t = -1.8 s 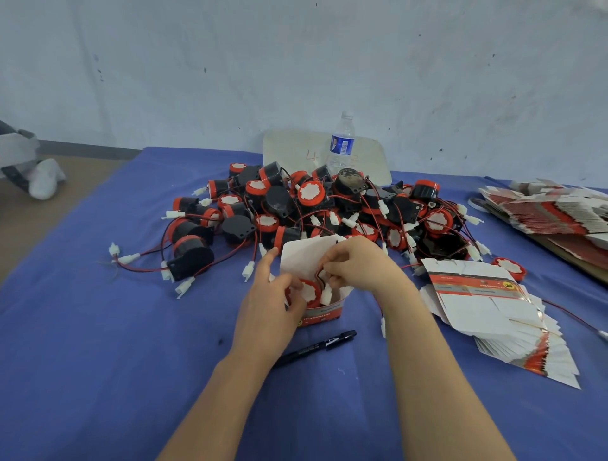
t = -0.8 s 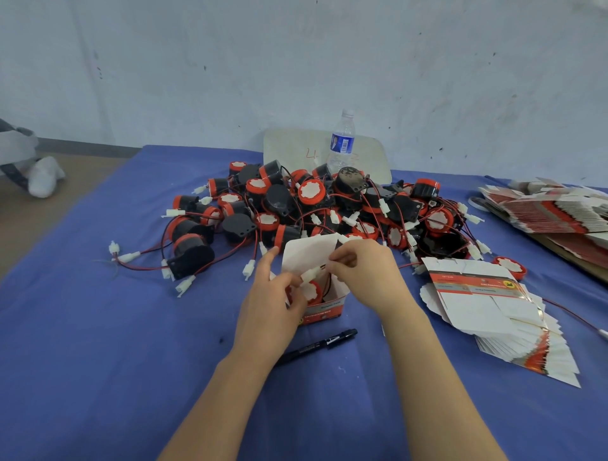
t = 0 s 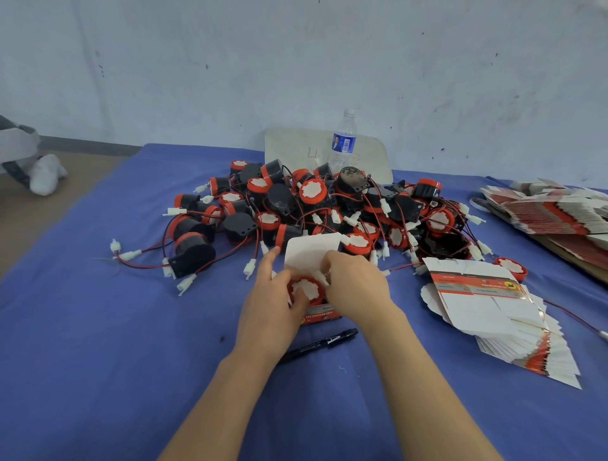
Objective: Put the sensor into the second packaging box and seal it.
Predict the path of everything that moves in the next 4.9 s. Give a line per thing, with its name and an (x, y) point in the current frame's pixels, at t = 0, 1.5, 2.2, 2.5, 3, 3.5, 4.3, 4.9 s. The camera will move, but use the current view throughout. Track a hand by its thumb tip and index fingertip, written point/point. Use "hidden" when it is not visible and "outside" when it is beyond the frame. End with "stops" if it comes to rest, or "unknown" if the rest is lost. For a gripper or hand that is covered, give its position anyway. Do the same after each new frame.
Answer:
red and white packaging box: (313, 290) (314, 289) (312, 287) (311, 287) (312, 288) (305, 286) (302, 285) (290, 275)
round red and black wired sensor: (306, 290) (306, 289) (302, 289) (301, 289) (302, 289) (297, 286) (294, 285) hidden
left hand: (303, 285)/(307, 275) (300, 286)/(300, 259) (297, 283)/(296, 258) (295, 283)/(294, 258) (295, 282)/(294, 256) (290, 279)/(286, 256) (288, 279)/(278, 249) (285, 273)/(288, 266)
right hand: (337, 276)/(328, 267) (338, 280)/(330, 271) (329, 289)/(338, 283) (322, 274)/(335, 283) (327, 273)/(333, 264) (335, 262)/(332, 261) (316, 280)/(317, 312) (294, 274)/(297, 278)

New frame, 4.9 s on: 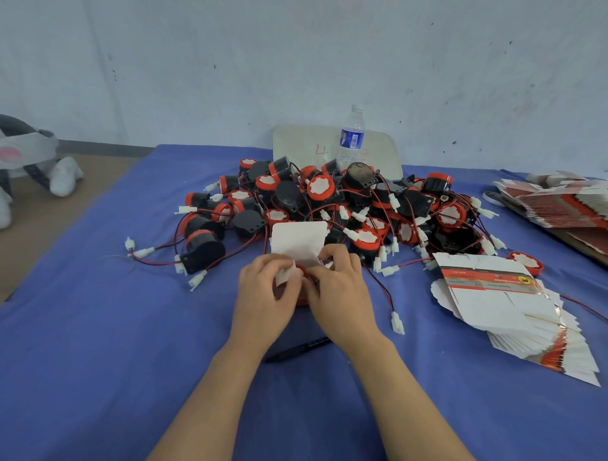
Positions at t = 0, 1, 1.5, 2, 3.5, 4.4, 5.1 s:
red and white packaging box: (298, 271) (299, 283) (302, 283) (303, 283) (302, 283) (302, 283) (295, 280)
left hand: (293, 269)/(296, 262) (266, 269)/(288, 266) (300, 284)/(297, 259) (294, 280)/(296, 257) (292, 269)/(300, 263) stops
right hand: (302, 270)/(305, 274) (305, 283)/(302, 264) (315, 283)/(310, 260) (312, 282)/(307, 261) (321, 286)/(320, 279) (323, 284)/(323, 284) (314, 278)/(317, 280)

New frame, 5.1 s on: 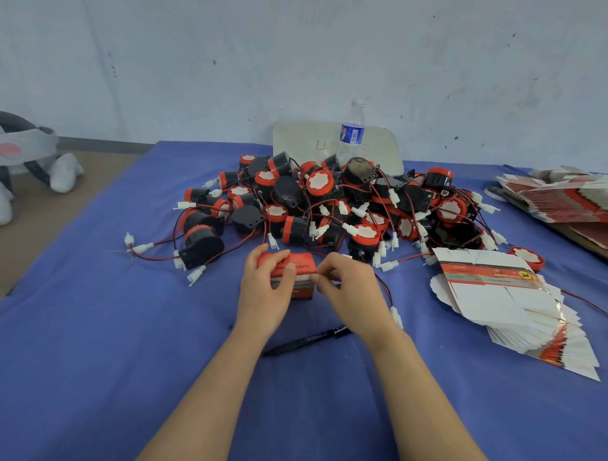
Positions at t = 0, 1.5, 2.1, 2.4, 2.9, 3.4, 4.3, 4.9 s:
red and white packaging box: (294, 275) (287, 273) (282, 272) (283, 273) (286, 272) (283, 271) (294, 255) (524, 236)
left hand: (288, 261)/(289, 247) (282, 259)/(282, 244) (292, 269)/(280, 244) (295, 269)/(282, 244) (278, 253)/(282, 246) (271, 261)/(251, 233) (278, 243)/(255, 227) (500, 208)/(487, 184)
right hand: (312, 273)/(315, 275) (304, 265)/(311, 273) (308, 266)/(307, 271) (310, 264)/(308, 270) (309, 274)/(302, 269) (295, 280)/(300, 277) (312, 248)/(319, 231) (548, 231)/(525, 234)

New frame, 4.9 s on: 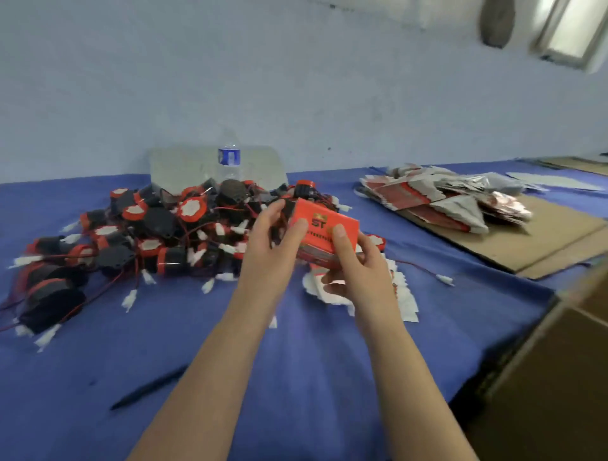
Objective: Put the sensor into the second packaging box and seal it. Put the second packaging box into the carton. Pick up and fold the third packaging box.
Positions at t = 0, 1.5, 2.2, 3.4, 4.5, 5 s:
folding white and red packaging box: (334, 283) (334, 283) (318, 264) (138, 278) (155, 276) (192, 279)
left hand: (298, 216)/(291, 198) (115, 292)/(122, 290) (293, 266)/(300, 275) (154, 284)/(125, 260) (175, 293)/(147, 245) (207, 308)/(203, 263)
right hand: (330, 227)/(327, 230) (269, 270)/(284, 253) (306, 263)/(310, 259) (168, 273)/(155, 262) (172, 269)/(156, 283) (219, 247)/(187, 248)

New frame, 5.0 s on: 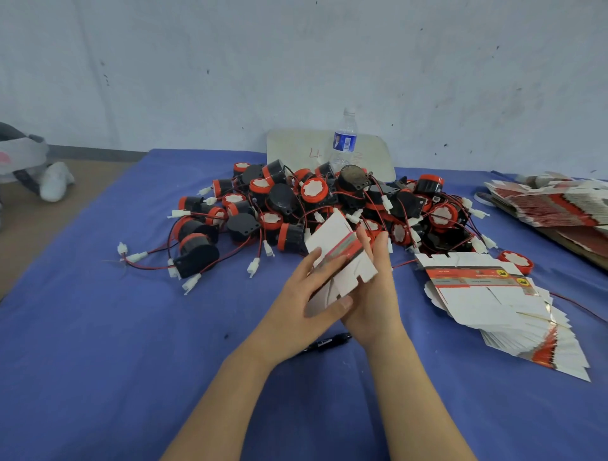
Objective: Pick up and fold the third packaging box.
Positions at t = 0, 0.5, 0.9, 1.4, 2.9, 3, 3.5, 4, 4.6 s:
folding white and red packaging box: (338, 261) (322, 268) (300, 255) (304, 258) (318, 265) (312, 265) (275, 269) (302, 268) (314, 281)
left hand: (352, 296)/(349, 247) (329, 272)/(305, 227) (285, 248)/(287, 219) (289, 241)/(302, 236) (335, 266)/(311, 228) (329, 266)/(302, 226) (282, 246)/(272, 243) (317, 275)/(309, 244) (322, 273)/(321, 251)
right hand: (374, 233)/(343, 228) (339, 248)/(335, 230) (311, 261)/(308, 230) (314, 256)/(326, 236) (322, 264)/(316, 251) (320, 264)/(312, 252) (300, 278)/(283, 251) (307, 257)/(297, 238) (314, 254)/(317, 277)

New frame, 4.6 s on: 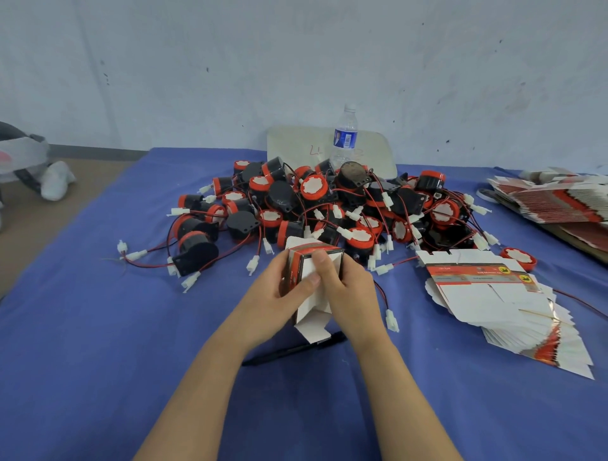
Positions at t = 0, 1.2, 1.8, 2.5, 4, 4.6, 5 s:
folding white and red packaging box: (313, 278) (289, 254) (273, 268) (315, 265) (300, 271) (295, 276) (292, 272)
left hand: (320, 270)/(320, 248) (275, 232)/(293, 229) (268, 233)/(275, 231) (305, 271)/(312, 284) (294, 266)/(287, 243) (286, 271)/(269, 254) (282, 264)/(263, 233)
right hand: (313, 252)/(316, 275) (296, 252)/(298, 231) (283, 298)/(288, 233) (326, 249)/(325, 239) (321, 253)/(326, 226) (304, 276)/(307, 244) (303, 279)/(316, 235)

